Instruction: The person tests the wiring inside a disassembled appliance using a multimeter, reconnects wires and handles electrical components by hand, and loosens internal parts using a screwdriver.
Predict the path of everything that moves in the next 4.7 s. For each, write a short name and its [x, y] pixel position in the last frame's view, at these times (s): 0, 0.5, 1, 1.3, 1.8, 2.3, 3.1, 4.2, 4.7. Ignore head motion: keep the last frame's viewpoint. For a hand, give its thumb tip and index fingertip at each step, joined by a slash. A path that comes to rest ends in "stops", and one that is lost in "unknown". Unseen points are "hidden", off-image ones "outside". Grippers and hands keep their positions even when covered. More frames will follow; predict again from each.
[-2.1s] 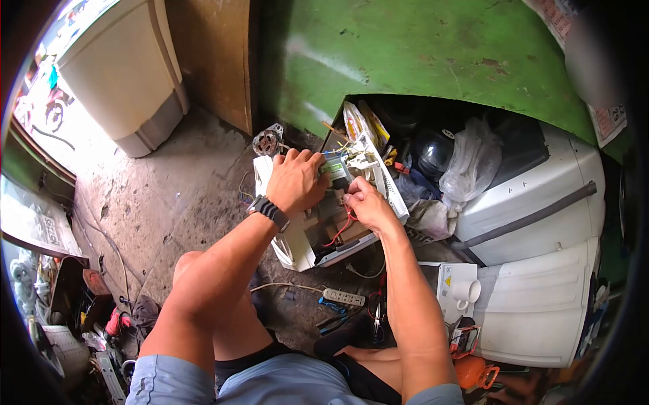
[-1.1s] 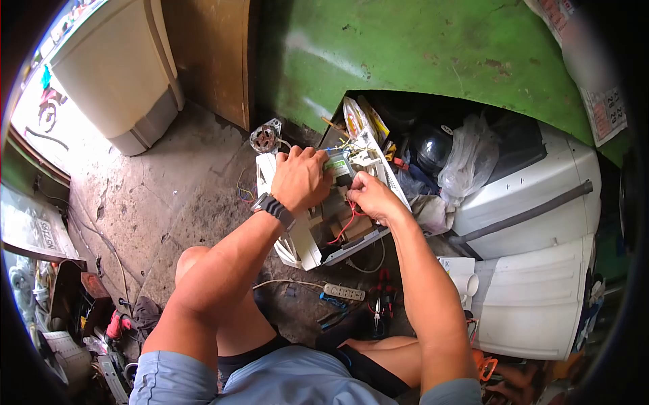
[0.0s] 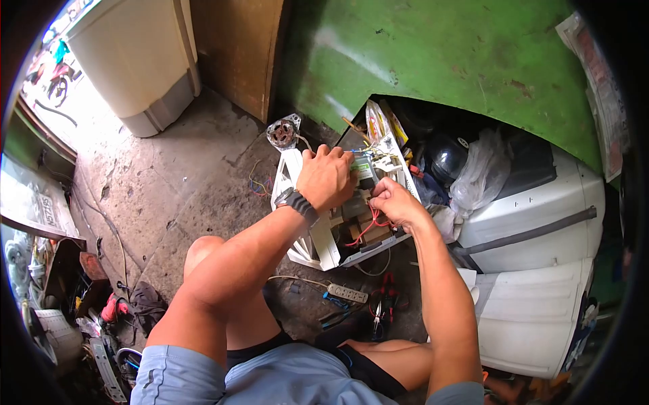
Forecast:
red wires with white connector: [374, 217] [373, 218] [372, 218] [371, 220] [374, 218] [374, 219] [370, 222] [380, 217] [389, 229]
left hand: [353, 174]/[348, 161] [352, 176]/[348, 161] [352, 176]/[347, 162] [353, 176]/[347, 164] [353, 176]/[347, 163] [353, 175]/[348, 163] [351, 176]/[347, 163] [352, 175]/[347, 163] [309, 147]/[308, 149]
right hand: [369, 200]/[372, 195] [361, 195]/[368, 192] [361, 198]/[369, 193] [362, 201]/[371, 196] [363, 200]/[372, 196] [362, 201]/[371, 197] [364, 202]/[370, 196] [373, 201]/[377, 191] [389, 231]/[401, 215]

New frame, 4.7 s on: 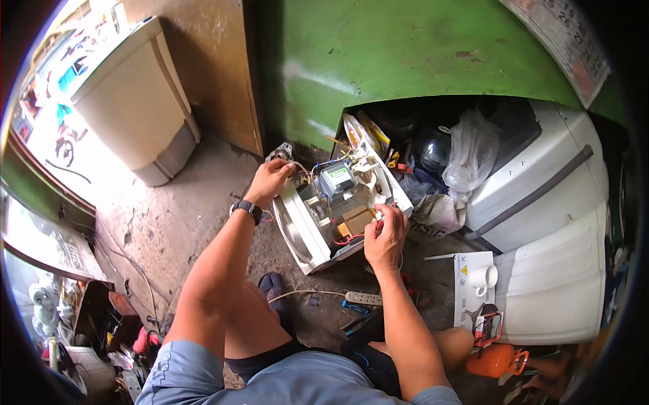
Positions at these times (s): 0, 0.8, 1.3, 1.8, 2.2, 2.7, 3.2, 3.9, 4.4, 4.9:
white microwave oven with cover removed: [338, 208] [367, 230] [368, 241] [368, 244] [369, 236] [344, 225] [340, 218] [341, 223] [342, 225] [346, 226]
red wires with white connector: [377, 223] [421, 233] [429, 236] [436, 245] [424, 246] [394, 236] [384, 219] [385, 225] stops
left hand: [291, 165]/[292, 168] [333, 213]/[322, 213] [349, 262]/[337, 244] [360, 277]/[348, 254] [325, 211]/[326, 228] [278, 196]/[288, 207] [272, 194]/[279, 202] [265, 212]/[277, 215] [271, 211]/[278, 208] [275, 215]/[286, 216]
right hand: [372, 221]/[378, 204] [413, 234]/[428, 221] [423, 241]/[433, 222] [431, 251]/[439, 232] [416, 251]/[432, 235] [375, 235]/[413, 223] [367, 216]/[407, 206] [364, 298]/[367, 297] [390, 316]/[392, 313] [396, 337]/[403, 333]

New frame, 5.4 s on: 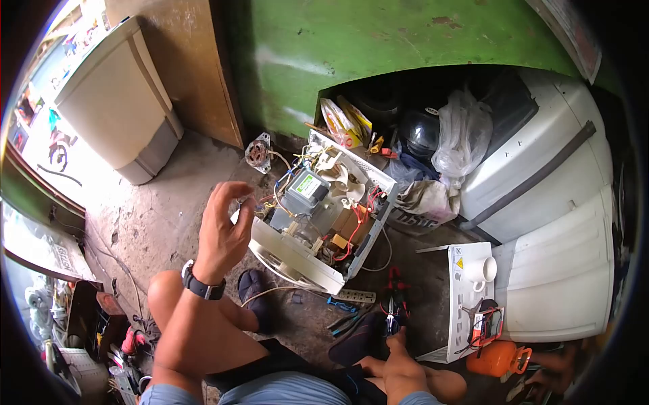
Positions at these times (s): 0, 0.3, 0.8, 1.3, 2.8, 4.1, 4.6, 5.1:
blue and black screwdriver: hidden hidden [452, 295] [216, 104] [242, 151] [243, 128] [269, 165] [279, 166]
left hand: [245, 199]/[243, 188] [284, 190]/[286, 182] [257, 169]/[261, 163] [273, 186]/[279, 179] [272, 182]/[278, 193] [272, 188]/[287, 189] [270, 188]/[274, 191] [270, 190]/[279, 182]
right hand: [389, 338]/[398, 332] [393, 342]/[403, 335] [456, 287]/[460, 282] [187, 71]/[199, 73] [210, 131]/[222, 130] [215, 106]/[225, 109] [262, 179]/[265, 161] [279, 177]/[275, 160]

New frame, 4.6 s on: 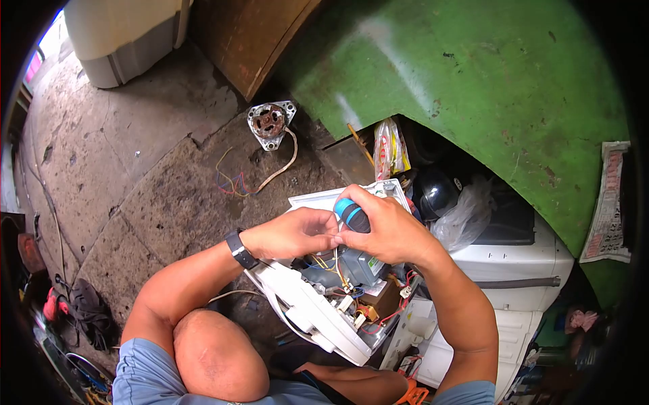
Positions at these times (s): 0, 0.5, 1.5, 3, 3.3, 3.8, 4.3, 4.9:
blue and black screwdriver: [355, 221] [367, 231] [286, 153] [286, 171] [290, 174] [292, 175] [283, 175] [287, 169]
left hand: [338, 248]/[335, 247] [336, 249]/[342, 234] [330, 232]/[334, 232] [315, 261]/[315, 246] [311, 307]/[310, 292] [291, 247]/[299, 253] [326, 295]/[329, 270] [308, 298]/[317, 277]
right hand: [339, 237]/[345, 206] [362, 245]/[363, 217] [225, 112]/[250, 92] [235, 125]/[251, 119] [243, 110]/[255, 109] [251, 94]/[243, 127] [231, 117]/[239, 126] [246, 98]/[252, 113]

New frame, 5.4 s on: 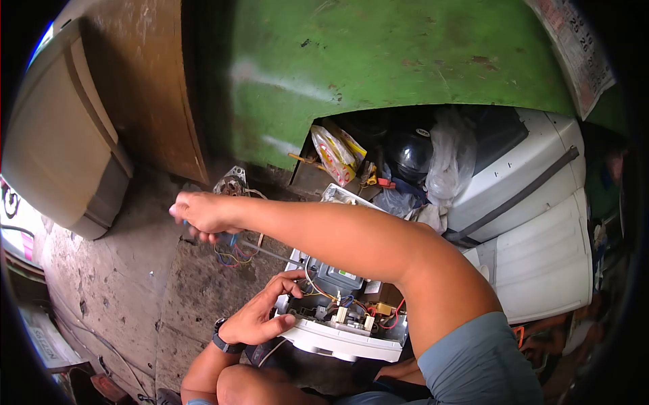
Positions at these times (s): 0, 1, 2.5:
left hand: [292, 324]/[299, 297] [297, 322]/[311, 294] [178, 196]/[193, 198]
right hand: [171, 216]/[182, 223] [186, 187]/[182, 203] [242, 219]/[246, 188]

